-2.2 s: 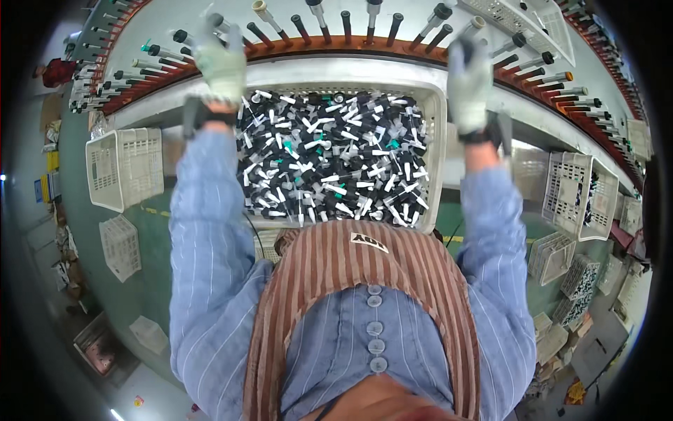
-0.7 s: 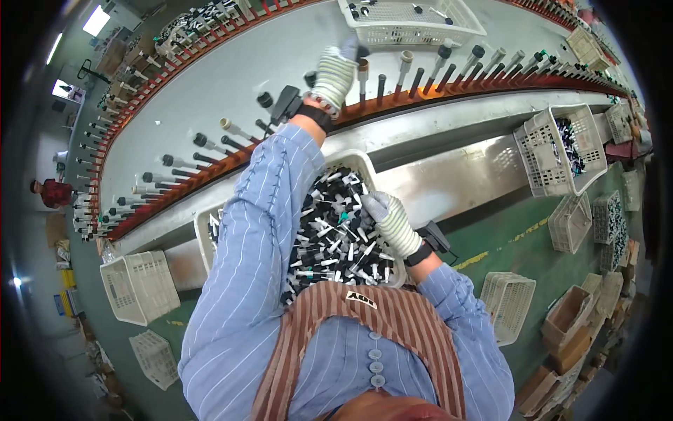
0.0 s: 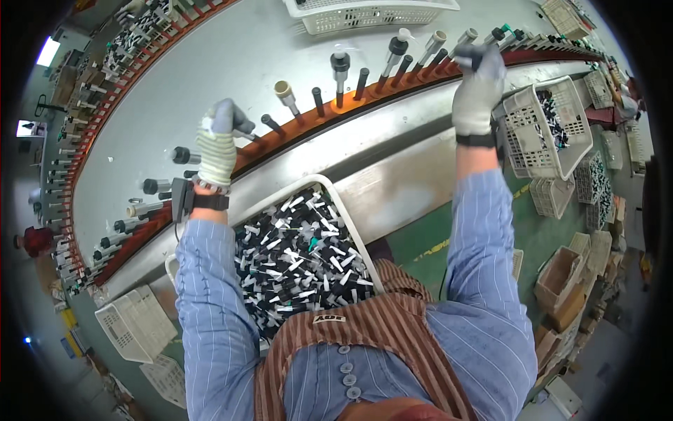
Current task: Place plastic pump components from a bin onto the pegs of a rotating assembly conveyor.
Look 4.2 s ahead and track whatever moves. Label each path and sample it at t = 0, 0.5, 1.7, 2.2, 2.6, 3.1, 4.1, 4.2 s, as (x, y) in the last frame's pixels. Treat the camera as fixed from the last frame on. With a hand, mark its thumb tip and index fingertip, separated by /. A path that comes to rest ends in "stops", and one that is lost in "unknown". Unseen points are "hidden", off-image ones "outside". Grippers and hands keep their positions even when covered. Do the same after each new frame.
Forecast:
black pump with clear head: (238, 126) (192, 168) (111, 288) (111, 288) (111, 288) hidden hidden hidden
black pump with clear head: (468, 57) (366, 64) (190, 241) (190, 241) (190, 241) (190, 241) hidden hidden
black pump with clear head: hidden hidden (273, 228) (284, 209) (371, 42) (329, 67) hidden hidden
black pump with white stem: hidden hidden (343, 224) (329, 235) (327, 242) (327, 247) (254, 98) (245, 104)
left hand: (231, 100)/(242, 121) (186, 127)/(204, 134) (286, 236)/(280, 224) (291, 208)/(282, 209) (370, 31)/(374, 44) (317, 48)/(329, 71) (229, 176)/(218, 162) (235, 196)/(230, 184)
right hand: (491, 49)/(467, 50) (389, 19)/(387, 35) (336, 236)/(333, 223) (322, 244)/(325, 238) (322, 249)/(326, 244) (327, 250)/(331, 249) (240, 87)/(256, 80) (234, 92)/(252, 86)

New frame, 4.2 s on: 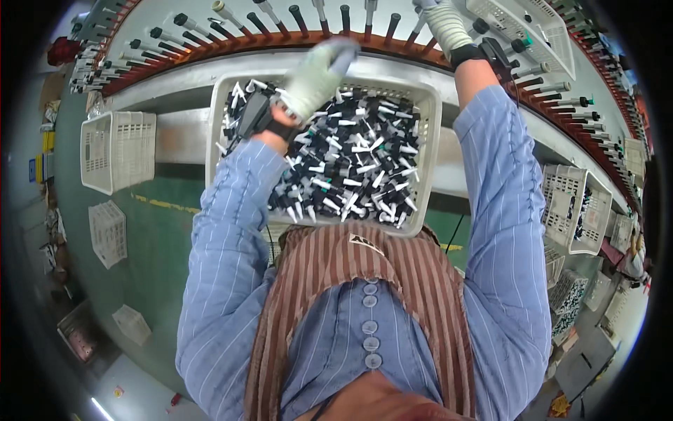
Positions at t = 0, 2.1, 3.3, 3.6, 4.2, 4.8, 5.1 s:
black pump with white head: hidden outside (188, 17) (188, 17) (188, 17) hidden hidden
black pump with green head: hidden hidden hidden hidden (378, 99) (521, 37) (485, 22)
black pump with clear head: hidden hidden hidden hidden (415, 148) (405, 158) (493, 131)
left hand: (358, 53)/(355, 44) outside (386, 126)/(381, 118) (381, 138)/(367, 126) (372, 100)/(373, 99) (495, 24)/(485, 33) (462, 16)/(453, 30)
right hand: outside (520, 99)/(497, 97) (405, 133)/(406, 126) (386, 162)/(391, 163) (410, 154)/(401, 153) (402, 161)/(394, 160) (499, 129)/(486, 127)

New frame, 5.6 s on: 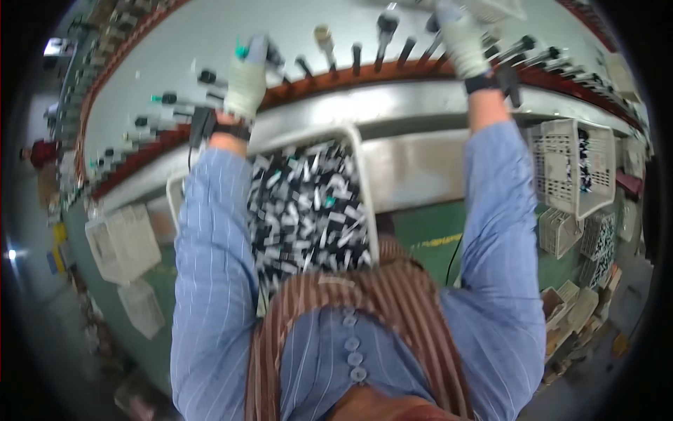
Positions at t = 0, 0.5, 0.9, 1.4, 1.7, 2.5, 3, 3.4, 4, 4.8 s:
black pump with green head: (249, 53) (114, 166) (114, 166) (114, 166) (114, 166) hidden hidden hidden hidden hidden
black pump with clear head: hidden hidden hidden (274, 252) (358, 327) (467, 26) (319, 31) (247, 64) (96, 230) (96, 230)
black pump with clear head: hidden hidden hidden (347, 197) (333, 209) (331, 215) (512, 91) (493, 35) hidden hidden
left hand: (267, 40)/(276, 53) (264, 118)/(265, 111) (314, 164)/(322, 156) (313, 157)/(315, 154) (371, 124)/(372, 127) outside/(383, 17) (296, 25)/(304, 43) (228, 53)/(240, 70) (226, 107)/(218, 95) (298, 180)/(301, 163)
right hand: (439, 5)/(433, 18) (359, 128)/(358, 117) (333, 188)/(337, 185) (341, 206)/(342, 199) (332, 218)/(334, 210) (327, 222)/(331, 215) (540, 94)/(511, 84) (507, 28)/(503, 27) (416, 103)/(423, 91) (326, 185)/(329, 173)

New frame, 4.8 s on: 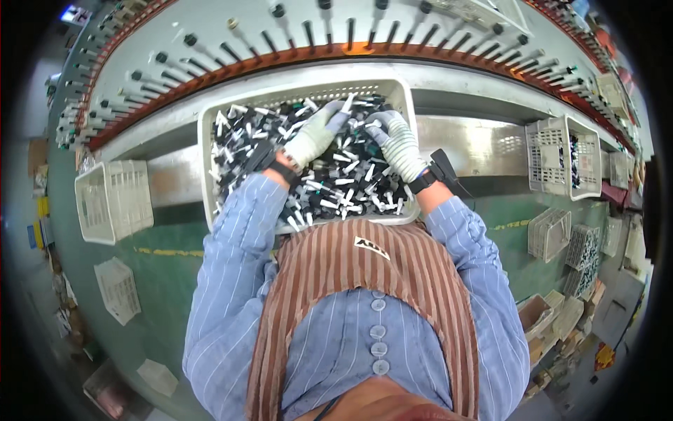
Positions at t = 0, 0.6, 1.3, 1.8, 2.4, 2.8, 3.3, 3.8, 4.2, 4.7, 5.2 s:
black pump with white stem: (345, 107) (352, 123) (377, 111) outside (373, 13) (327, 20) (270, 22) hidden hidden hidden hidden
black pump with clear head: (371, 124) (371, 126) (394, 116) (450, 136) (441, 3) (518, 36) (457, 17) hidden hidden hidden hidden
black pump with green head: hidden hidden hidden hidden hidden hidden hidden hidden hidden (367, 120) (385, 98)
black pump with white stem: hidden hidden hidden hidden hidden hidden hidden hidden (389, 144) (400, 127) (406, 137)
left hand: (345, 120)/(346, 109) (355, 119)/(355, 117) (384, 106)/(390, 112) outside/(431, 2) (380, 5)/(379, 18) (329, 4)/(332, 17) (275, 11)/(279, 19) (343, 119)/(344, 113) (374, 147)/(370, 137) (382, 124)/(385, 115) (408, 98)/(405, 96)
right hand: (369, 129)/(371, 121) (364, 124)/(367, 116) (390, 115)/(387, 111) (466, 124)/(454, 128) outside (526, 31)/(513, 26) (461, 4)/(454, 17) (399, 149)/(393, 142) (393, 163)/(392, 152) (394, 143)/(390, 124) (402, 147)/(401, 139)

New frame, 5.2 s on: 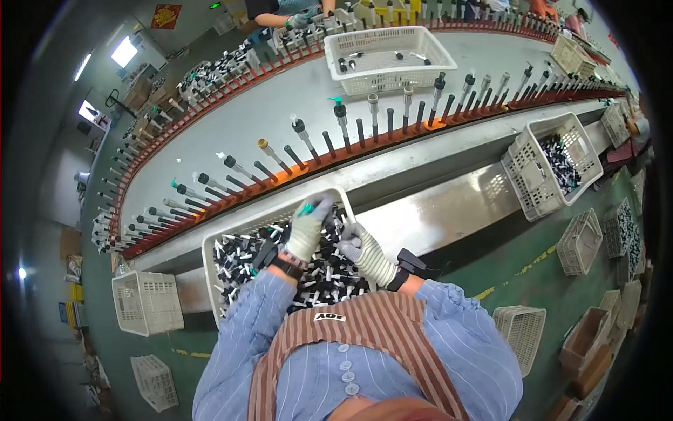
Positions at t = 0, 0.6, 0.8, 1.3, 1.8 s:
black pump with green head: (311, 208) (307, 109) (294, 118) (271, 143) (232, 158)
black pump with white stem: (346, 234) (340, 244) (345, 235) (441, 97) (382, 97)
left hand: (330, 202)/(331, 199) (315, 97)/(328, 109) (300, 102)/(316, 113) (280, 132)/(287, 146) (237, 153)/(246, 150)
right hand: (344, 244)/(343, 237) (338, 244)/(341, 251) (336, 237)/(339, 244) (454, 88)/(441, 89) (378, 82)/(374, 86)

